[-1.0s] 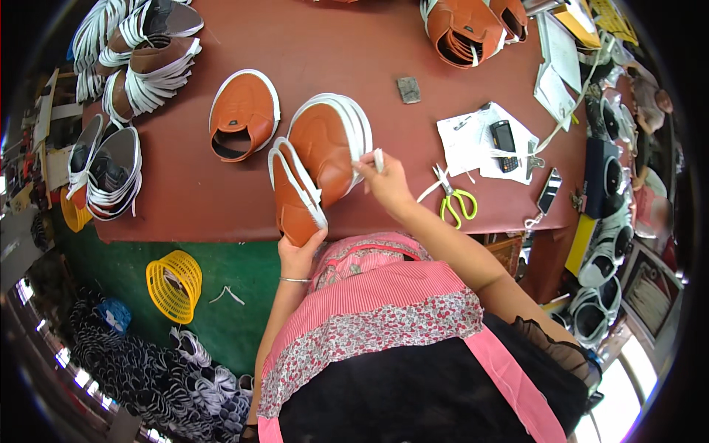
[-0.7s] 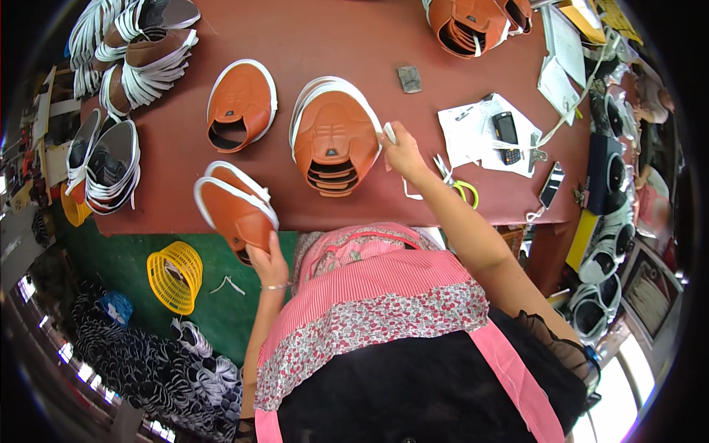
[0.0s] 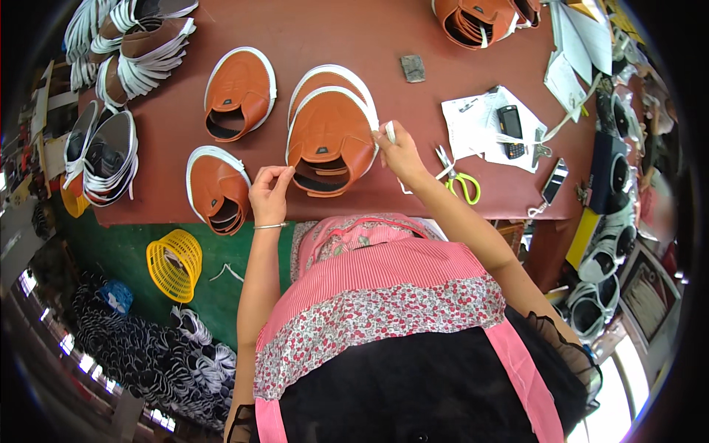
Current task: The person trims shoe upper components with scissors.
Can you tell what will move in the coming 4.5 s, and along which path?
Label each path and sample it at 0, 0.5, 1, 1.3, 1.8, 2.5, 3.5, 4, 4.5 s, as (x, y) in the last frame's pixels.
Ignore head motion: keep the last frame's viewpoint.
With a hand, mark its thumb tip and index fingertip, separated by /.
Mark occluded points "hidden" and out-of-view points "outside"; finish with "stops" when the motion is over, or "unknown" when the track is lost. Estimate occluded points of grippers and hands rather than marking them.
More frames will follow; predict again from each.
single orange shoe upper: (331, 135) (329, 131) (324, 135) (322, 133) (322, 128) (324, 128) (267, 195) (219, 217) (315, 136)
green-handled scissors: (456, 177) (456, 177) (455, 184) (443, 198) (380, 214) (374, 210) (452, 179) stops
white marking pen: (390, 132) (437, 110) (467, 105) (467, 105) (467, 105) (467, 105) (467, 105) (390, 103) (370, 141)
white tying strip: (441, 175) (441, 175) (452, 171) (438, 171) (367, 170) (357, 167) (443, 164) stops
left hand: (292, 170)/(289, 171) (345, 168)/(339, 166) (322, 178)/(317, 169) (335, 183)/(333, 180) (335, 172)/(330, 166) (340, 171)/(334, 167) (258, 213)/(263, 200) (266, 235)/(250, 228) (326, 196)/(314, 186)
right hand: (375, 132)/(379, 136) (429, 113)/(430, 115) (455, 201)/(468, 191) (437, 216)/(440, 208) (380, 225)/(387, 223) (370, 219)/(384, 229) (491, 116)/(461, 134) (367, 112)/(374, 112) (349, 140)/(349, 145)

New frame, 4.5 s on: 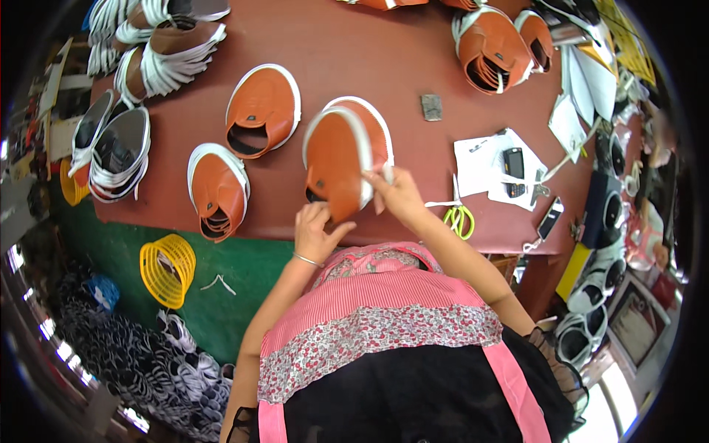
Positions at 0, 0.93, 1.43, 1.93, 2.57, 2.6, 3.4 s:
large stack of orange shoe uppers: (366, 138) (269, 145) (197, 192) (219, 175) (388, 194) (393, 196) (377, 193)
single orange shoe upper: (337, 162) (263, 154) (189, 201) (204, 178) hidden hidden hidden
white marking pen: (388, 173) (413, 163) (415, 177) (482, 149) hidden hidden hidden
white tying strip: (445, 203) (445, 203) (445, 203) (445, 203) (481, 159) (462, 159) (382, 189)
left hand: (343, 222)/(332, 210) (284, 210)/(281, 197) (235, 226)/(223, 218) (241, 213)/(226, 190) (308, 188)/(330, 187) (312, 188)/(335, 185) (270, 183)/(283, 187)
right hand: (371, 170)/(370, 175) (394, 160)/(393, 168) (402, 180)/(409, 179) (421, 209)/(429, 193) (474, 181)/(466, 187) (453, 180)/(446, 184) (388, 137)/(364, 137)

